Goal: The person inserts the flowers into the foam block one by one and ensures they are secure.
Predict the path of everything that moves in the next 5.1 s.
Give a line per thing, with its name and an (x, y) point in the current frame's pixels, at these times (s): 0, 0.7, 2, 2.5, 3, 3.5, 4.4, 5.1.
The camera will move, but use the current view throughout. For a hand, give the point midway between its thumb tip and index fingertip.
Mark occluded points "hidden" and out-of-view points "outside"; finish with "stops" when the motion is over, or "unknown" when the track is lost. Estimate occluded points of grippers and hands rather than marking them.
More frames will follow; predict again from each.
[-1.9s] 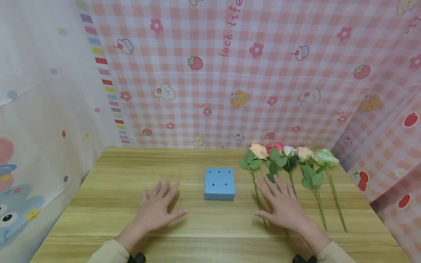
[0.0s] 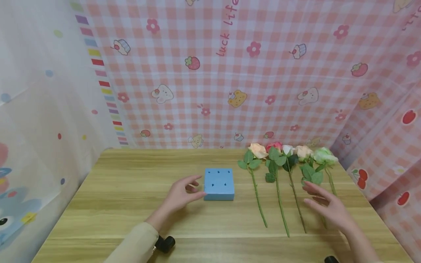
right hand: (299, 187) (321, 191) (336, 195) (331, 195) (332, 196) (331, 196) stops

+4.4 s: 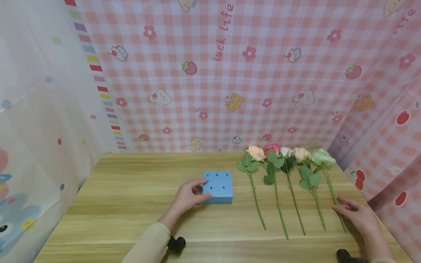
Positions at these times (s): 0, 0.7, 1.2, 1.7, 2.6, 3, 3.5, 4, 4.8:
pale green rose: (330, 184) (332, 183) (329, 175) (311, 164) (267, 153) (250, 151) (232, 144) (220, 138) (211, 133)
right hand: (329, 198) (327, 199) (323, 192) (305, 184) (264, 176) (249, 175) (232, 170) (220, 165) (211, 160)

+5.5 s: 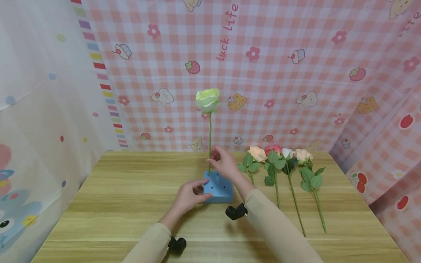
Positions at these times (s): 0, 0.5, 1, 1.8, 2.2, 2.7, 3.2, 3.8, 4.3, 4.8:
pale green rose: (210, 131) (207, 136) (206, 140) (205, 144) stops
right hand: (208, 156) (207, 158) (206, 162) (206, 164) (206, 165) (207, 166) (211, 170) (221, 177) (235, 183) (249, 187)

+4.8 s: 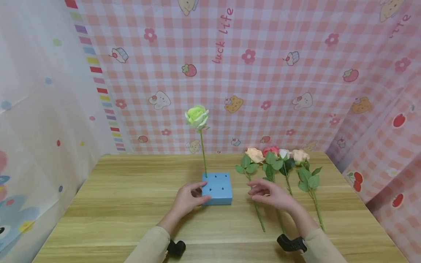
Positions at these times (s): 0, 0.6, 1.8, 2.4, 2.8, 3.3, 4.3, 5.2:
right hand: (247, 188) (264, 188) (278, 190) (287, 190) (288, 191) stops

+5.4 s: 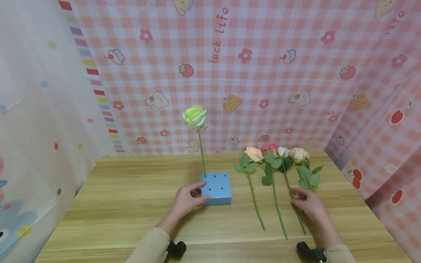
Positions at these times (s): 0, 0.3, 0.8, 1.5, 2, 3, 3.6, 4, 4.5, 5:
white rose with dark leaves: (288, 185) (288, 184) (287, 180) (276, 169) (262, 161) (241, 146) (230, 137) (225, 134) (221, 131) (217, 134)
right hand: (287, 192) (287, 192) (286, 190) (274, 181) (259, 173) (237, 163) (226, 156) (221, 153) (216, 152) (214, 154)

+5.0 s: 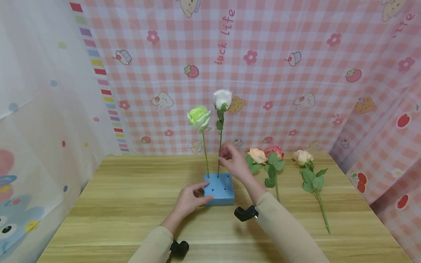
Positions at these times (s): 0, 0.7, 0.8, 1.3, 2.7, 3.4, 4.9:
right hand: (218, 154) (217, 159) (217, 160) (217, 160) (219, 162) (225, 168) (274, 182)

